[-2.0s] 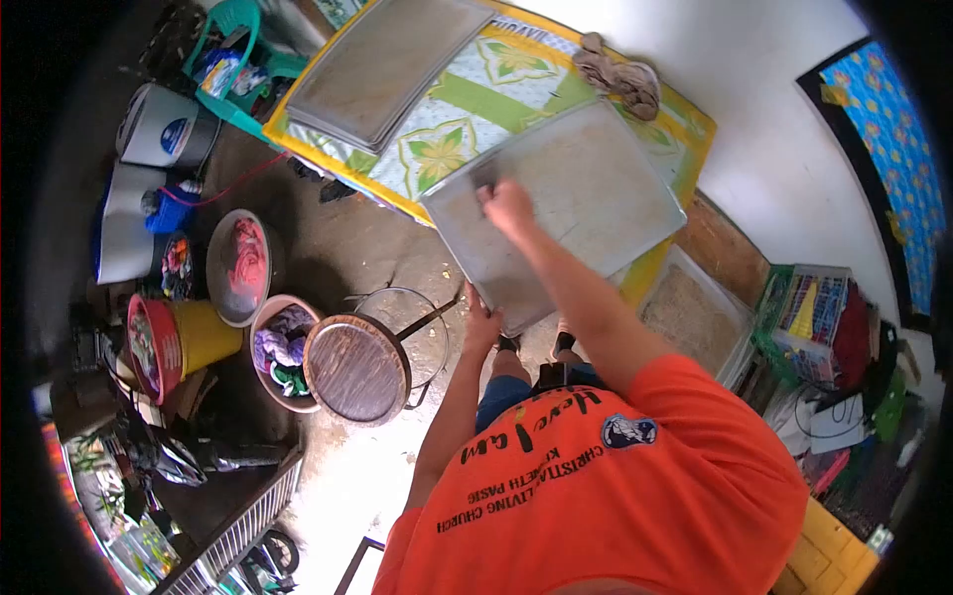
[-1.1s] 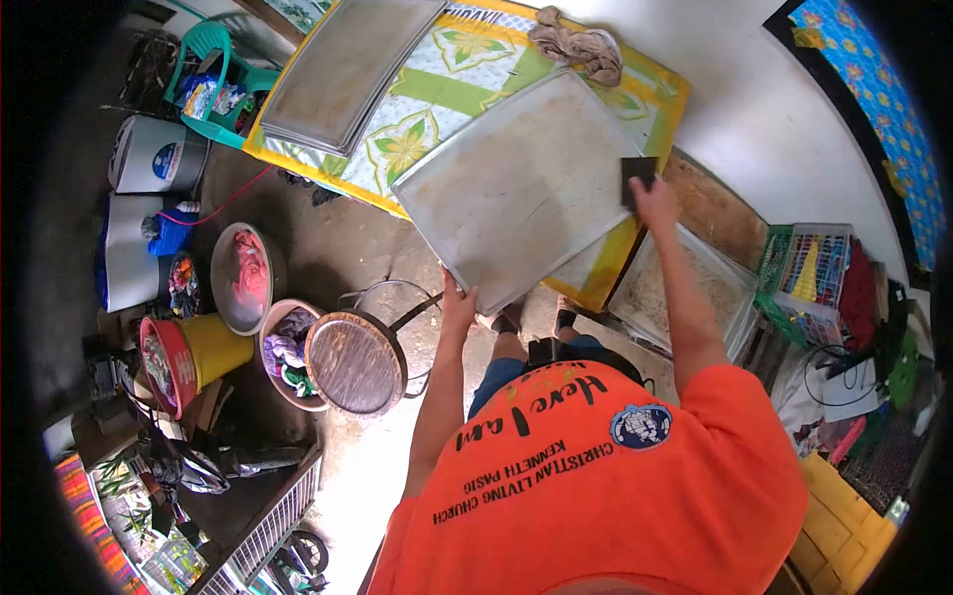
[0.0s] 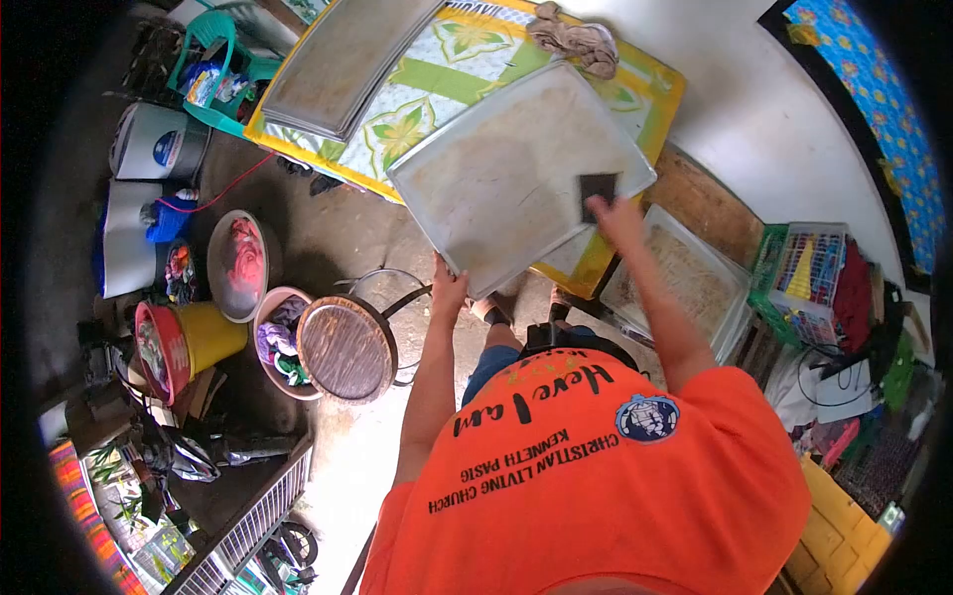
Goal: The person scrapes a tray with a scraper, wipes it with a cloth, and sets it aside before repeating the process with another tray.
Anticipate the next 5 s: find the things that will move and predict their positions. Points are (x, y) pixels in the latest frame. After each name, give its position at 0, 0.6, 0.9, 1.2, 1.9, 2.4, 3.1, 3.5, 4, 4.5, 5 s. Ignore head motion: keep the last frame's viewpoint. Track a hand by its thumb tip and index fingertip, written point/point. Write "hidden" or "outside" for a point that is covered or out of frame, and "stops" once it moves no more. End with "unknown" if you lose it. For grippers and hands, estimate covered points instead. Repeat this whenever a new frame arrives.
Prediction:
dark square scraper: (597, 195) (608, 180) (567, 195) (651, 154) (503, 248) (523, 226) (507, 229) (539, 153) (538, 108) (566, 72) (579, 69)
left hand: (465, 272)/(432, 249) (466, 274)/(434, 249) (467, 272)/(436, 251) (466, 273)/(439, 252) (452, 269)/(473, 268) (430, 276)/(456, 274) (455, 273)/(463, 271) (478, 286)/(465, 272) (478, 286)/(444, 262) stops
right hand: (593, 198)/(613, 206) (603, 189)/(621, 194) (571, 209)/(580, 207) (650, 156)/(657, 161) (510, 250)/(534, 249) (516, 236)/(530, 238) (509, 233)/(525, 235) (542, 167)/(545, 169) (539, 123)/(542, 125) (564, 82)/(572, 81) (580, 74)/(592, 74)

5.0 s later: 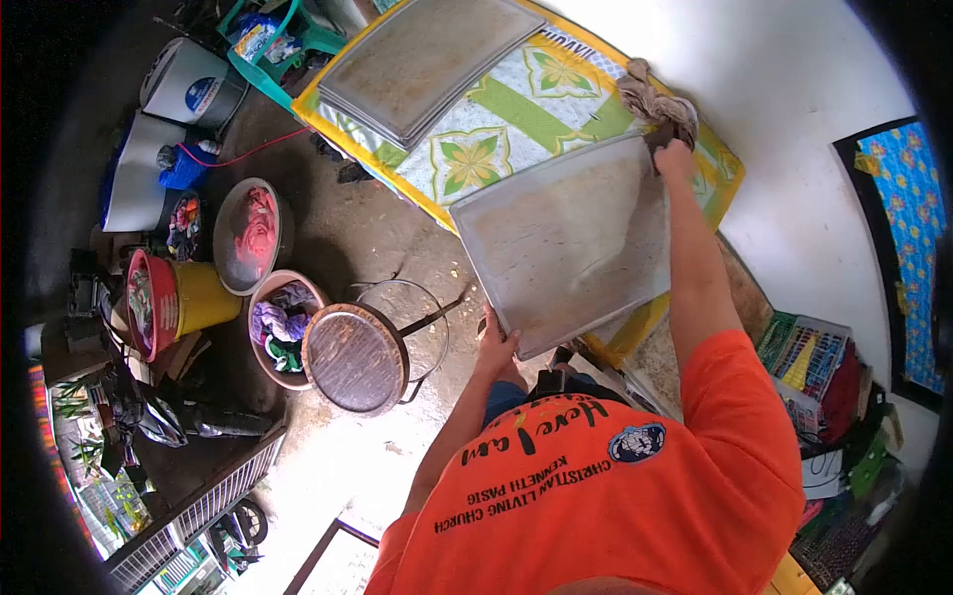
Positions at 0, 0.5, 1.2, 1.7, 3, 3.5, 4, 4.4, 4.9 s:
large metal baking tray: (570, 241) (572, 241) (577, 238) (579, 236) (569, 250) (576, 252) (576, 249) (578, 261) (574, 253)
dark square scraper: (658, 140) (646, 139) (465, 209) (464, 207) (519, 134) stops
beige wiping cloth: (658, 103) (658, 103) (658, 103) (658, 103) (710, 226) (588, 219) (524, 293) (499, 214) (550, 322)
left hand: (518, 334)/(485, 302) (516, 330)/(484, 299) (516, 329)/(485, 297) (515, 329)/(484, 298) (504, 347)/(477, 307) (506, 342)/(471, 303) (498, 337)/(484, 307) (483, 341)/(505, 342) (476, 329)/(498, 324)
right hand: (659, 147)/(670, 149) (642, 151)/(652, 149) (476, 228)/(477, 225) (472, 219)/(485, 218) (745, 187)/(748, 188) (550, 210)/(549, 189) (494, 321)/(479, 311) (482, 217)/(474, 185) (538, 366)/(524, 355)

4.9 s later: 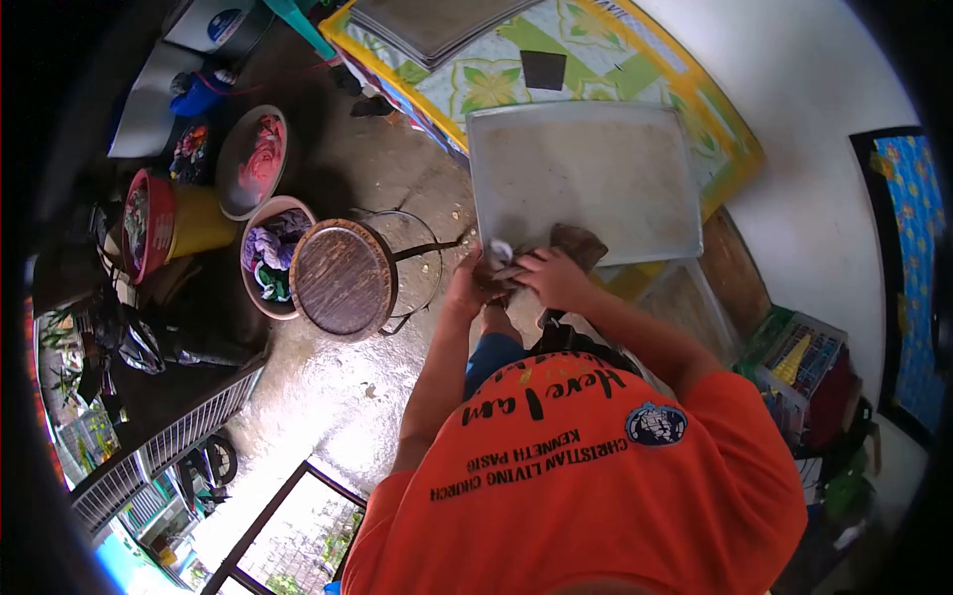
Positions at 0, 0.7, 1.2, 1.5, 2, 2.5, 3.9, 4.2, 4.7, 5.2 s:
beige wiping cloth: (551, 250) (638, 169) (538, 150) (637, 137) (692, 186) (569, 204) (640, 125) (636, 118) (479, 148) (532, 259)
left hand: (474, 246)/(496, 247) (467, 210)/(486, 216) (490, 219)/(483, 231) (490, 219)/(483, 237) (486, 219)/(477, 235) (474, 217)/(488, 223) (502, 243)/(475, 206) (502, 247)/(475, 205) (502, 246)/(475, 204) (477, 213)/(483, 211)
right hand: (534, 291)/(520, 277) (618, 170)/(612, 135) (490, 149)/(476, 134) (609, 134)/(603, 117) (683, 203)/(683, 188) (547, 187)/(549, 167) (654, 103)/(676, 90) (650, 97)/(662, 93) (464, 143)/(469, 134) (522, 273)/(516, 262)

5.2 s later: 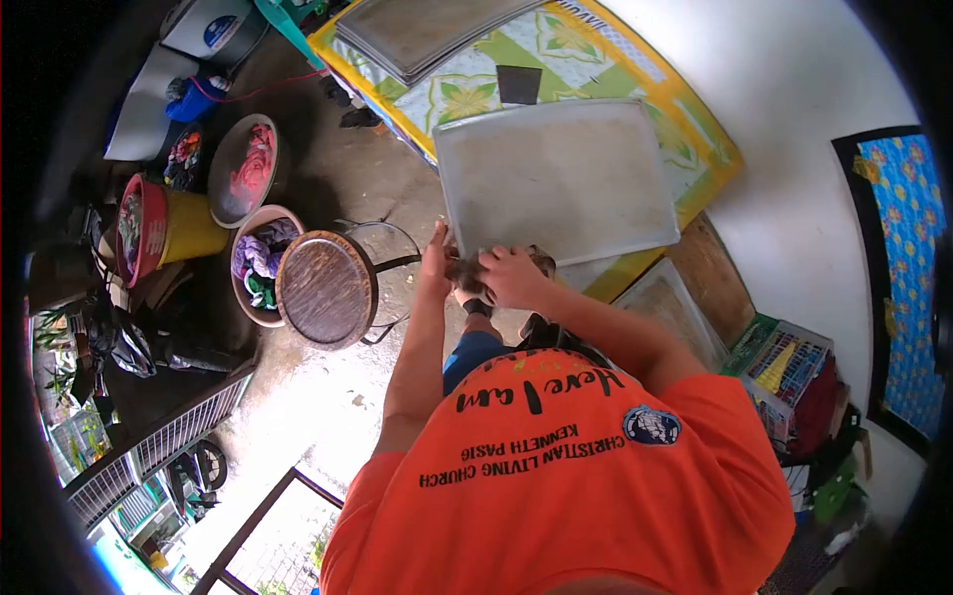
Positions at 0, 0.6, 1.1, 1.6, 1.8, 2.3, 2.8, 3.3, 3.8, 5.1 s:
beige wiping cloth: (499, 272) (493, 239) (613, 239) (523, 211) (578, 193) (549, 201) (659, 204) (635, 236) (641, 168) (640, 205)
left hand: (449, 228)/(456, 225) (417, 225)/(432, 228) (433, 233)/(435, 229) (445, 228)/(435, 223) (444, 228)/(433, 222) (453, 229)/(442, 225) (450, 224)/(439, 222) stops
right hand: (492, 286)/(486, 275) (499, 246)/(485, 228) (629, 248)/(624, 242) (500, 230)/(494, 212) (580, 216)/(582, 194) (526, 222)/(524, 209) (645, 221)/(657, 209) (628, 241)/(636, 242) (638, 150)/(640, 148) (630, 208)/(632, 209)

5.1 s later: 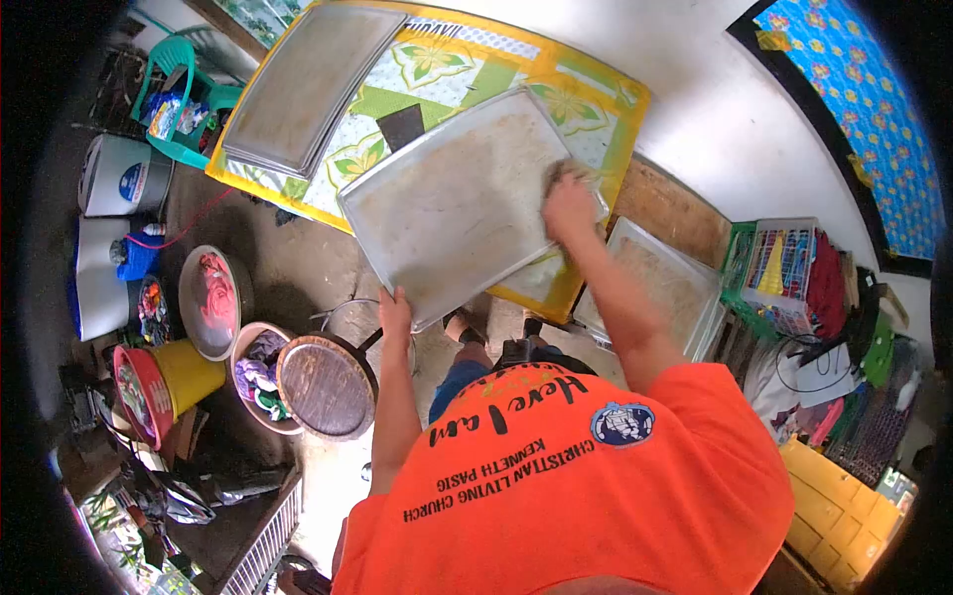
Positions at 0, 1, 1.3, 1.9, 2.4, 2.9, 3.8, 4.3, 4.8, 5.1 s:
large metal baking tray: (466, 204) (467, 202) (467, 205) (456, 209) (465, 207) (451, 211) (455, 212) (477, 204) (460, 181) (399, 176)
beige wiping cloth: (564, 189) (560, 240) (518, 259) (528, 148) (390, 190) (382, 247) (544, 207) (713, 162) (406, 188) (512, 62)
left hand: (398, 287)/(391, 286) (398, 285)/(395, 292) (397, 285)/(393, 286) (399, 285)/(393, 282) (402, 285)/(393, 286) (383, 289)/(404, 288) (454, 314)/(433, 277) (410, 291)/(419, 272) (342, 193)/(330, 211) (339, 191)/(309, 225)
right hand: (555, 197)/(559, 196) (547, 252)/(554, 252) (516, 271)/(522, 270) (523, 134)/(532, 132) (359, 203)/(367, 194) (369, 268)/(374, 257) (559, 198)/(564, 183) (735, 153)/(749, 151) (383, 254)/(373, 229) (449, 96)/(484, 66)

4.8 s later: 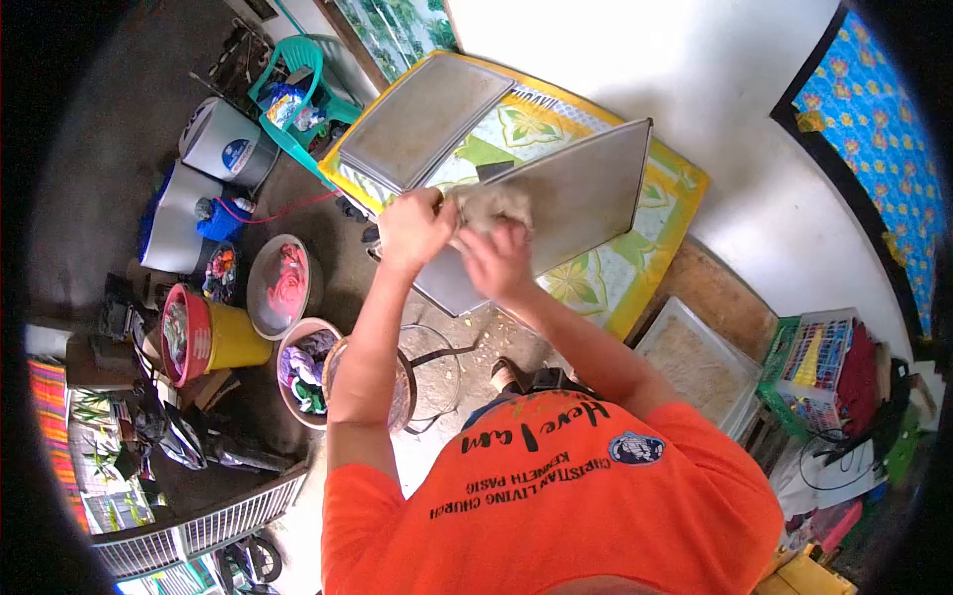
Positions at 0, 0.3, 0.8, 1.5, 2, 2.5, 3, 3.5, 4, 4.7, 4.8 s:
large metal baking tray: (533, 213) (491, 197) (489, 175) (485, 178) (475, 172) (477, 170) (480, 171) (477, 176) stops
beige wiping cloth: (493, 211) (584, 134) (515, 236) (592, 171) (536, 158) (588, 128) (581, 201) (435, 295) (587, 188) (568, 145) (544, 133)
left hand: (448, 198)/(434, 211) (447, 195)/(418, 213) (431, 168)/(407, 189) (433, 161)/(408, 179) stops
right hand: (464, 257)/(462, 234) (536, 152)/(564, 135) (519, 223)/(532, 230) (571, 165)/(593, 165) (513, 164)/(542, 156) (580, 131)/(606, 123) (584, 189)/(603, 199) (426, 300)/(438, 288) (569, 187)/(582, 185) (550, 145)/(565, 139) (525, 140)/(543, 127)

